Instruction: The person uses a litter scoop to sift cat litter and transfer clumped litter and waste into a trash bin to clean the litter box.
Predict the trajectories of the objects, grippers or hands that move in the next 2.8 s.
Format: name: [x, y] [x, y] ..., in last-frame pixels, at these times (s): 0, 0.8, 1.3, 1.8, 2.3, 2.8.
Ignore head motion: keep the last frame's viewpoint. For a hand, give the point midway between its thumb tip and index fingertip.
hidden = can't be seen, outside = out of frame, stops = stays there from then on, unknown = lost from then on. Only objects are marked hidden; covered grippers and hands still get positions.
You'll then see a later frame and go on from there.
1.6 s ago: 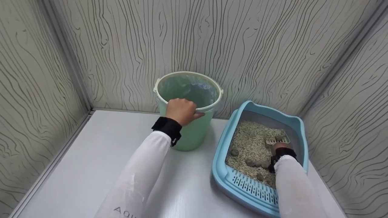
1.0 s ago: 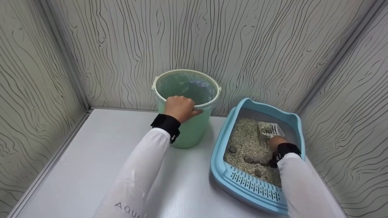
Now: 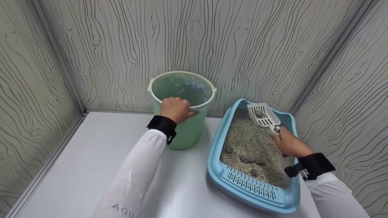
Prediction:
white slotted litter scoop: [263, 115] [259, 122] [258, 125] [259, 125] [258, 110] [232, 78]
small gray litter clump: [259, 113] [254, 122] [254, 124] [254, 125] [253, 110] [227, 79]
right hand: [276, 140] [275, 146] [275, 147] [278, 145] [276, 131] [252, 99]

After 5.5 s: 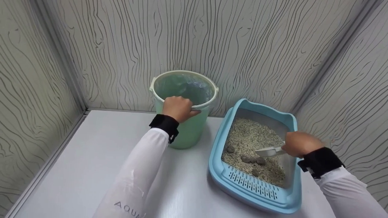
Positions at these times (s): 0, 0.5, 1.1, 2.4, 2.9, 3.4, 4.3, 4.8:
white slotted litter scoop: [268, 152] [269, 165] [268, 162] hidden hidden [261, 133] [263, 127] [259, 129]
round gray litter clump: [261, 161] [261, 161] [260, 155] hidden hidden [257, 130] [260, 127] [255, 131]
right hand: [290, 155] [291, 163] [287, 162] unknown

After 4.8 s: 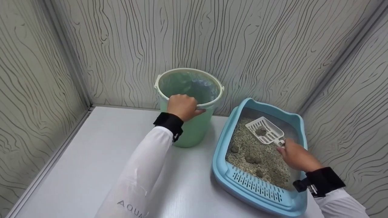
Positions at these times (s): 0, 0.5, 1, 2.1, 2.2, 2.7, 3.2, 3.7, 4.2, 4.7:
white slotted litter scoop: [265, 130] [265, 131] [266, 128] [264, 130] [264, 129] [256, 103] [208, 76] [198, 82] [211, 76] [259, 92]
round gray litter clump: [261, 131] [262, 130] [263, 128] [261, 131] [261, 129] [253, 104] [206, 76] hidden hidden hidden
right hand: [285, 153] [284, 153] [285, 152] [282, 153] [283, 152] [275, 127] [230, 92] [221, 92] [234, 98] [278, 117]

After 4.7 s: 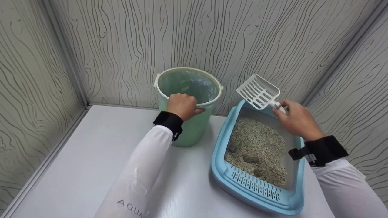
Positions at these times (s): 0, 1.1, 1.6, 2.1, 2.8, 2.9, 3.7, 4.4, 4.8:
white slotted litter scoop: [258, 92] [270, 162] [266, 161] [263, 153] [258, 143] [257, 142] [265, 126] [264, 128] [260, 128]
round gray litter clump: [255, 160] [255, 160] [255, 157] [254, 150] [251, 140] [251, 140] [263, 125] [271, 130] [268, 128]
right hand: [277, 117] [294, 164] [287, 164] unknown

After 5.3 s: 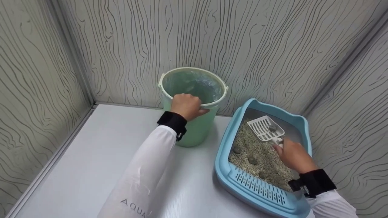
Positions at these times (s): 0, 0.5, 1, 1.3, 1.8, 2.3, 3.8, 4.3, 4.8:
white slotted litter scoop: [266, 128] [264, 130] [264, 129] [264, 129] [266, 129] [266, 112] [213, 75] [245, 82] [257, 95]
round gray litter clump: [273, 128] [258, 136] [258, 135] [258, 135] [261, 134] [261, 116] hidden hidden hidden
right hand: [281, 152] [279, 152] [279, 152] [280, 153] [282, 152] [280, 131] [234, 93] [264, 106] [278, 118]

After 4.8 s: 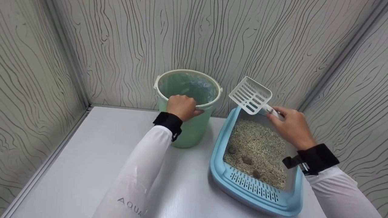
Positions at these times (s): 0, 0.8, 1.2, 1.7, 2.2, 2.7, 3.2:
white slotted litter scoop: [250, 96] [253, 117] [250, 126] [256, 140] [252, 148] [249, 150] [244, 149]
right hand: [270, 118] [275, 135] [271, 142] [276, 153] [274, 158] [270, 157] [262, 151]

